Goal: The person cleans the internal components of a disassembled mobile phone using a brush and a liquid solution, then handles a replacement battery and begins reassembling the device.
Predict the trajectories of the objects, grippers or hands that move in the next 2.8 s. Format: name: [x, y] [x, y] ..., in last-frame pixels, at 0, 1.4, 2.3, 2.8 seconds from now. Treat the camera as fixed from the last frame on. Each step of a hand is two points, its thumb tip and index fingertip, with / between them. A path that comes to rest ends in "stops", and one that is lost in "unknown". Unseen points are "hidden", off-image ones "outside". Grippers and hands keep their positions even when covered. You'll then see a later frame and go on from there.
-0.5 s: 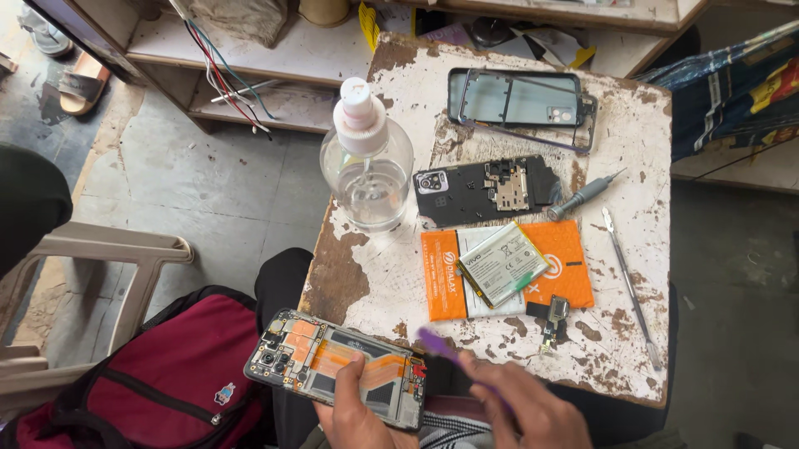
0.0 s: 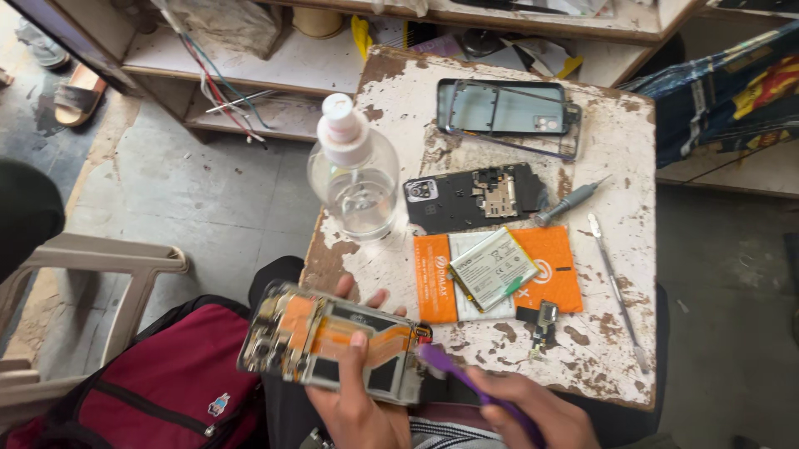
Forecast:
opened phone chassis with orange flex cables: [333, 343] [350, 307] [360, 301] [348, 301]
purple brush: [481, 392] [452, 361] [471, 367] [466, 379]
left hand: [363, 339]/[316, 301] [370, 302]/[354, 264] [382, 300]/[367, 265] [371, 300]/[349, 261]
right hand: [492, 403]/[488, 374] [467, 390]/[463, 363] [475, 384]/[474, 364] [467, 391]/[465, 372]

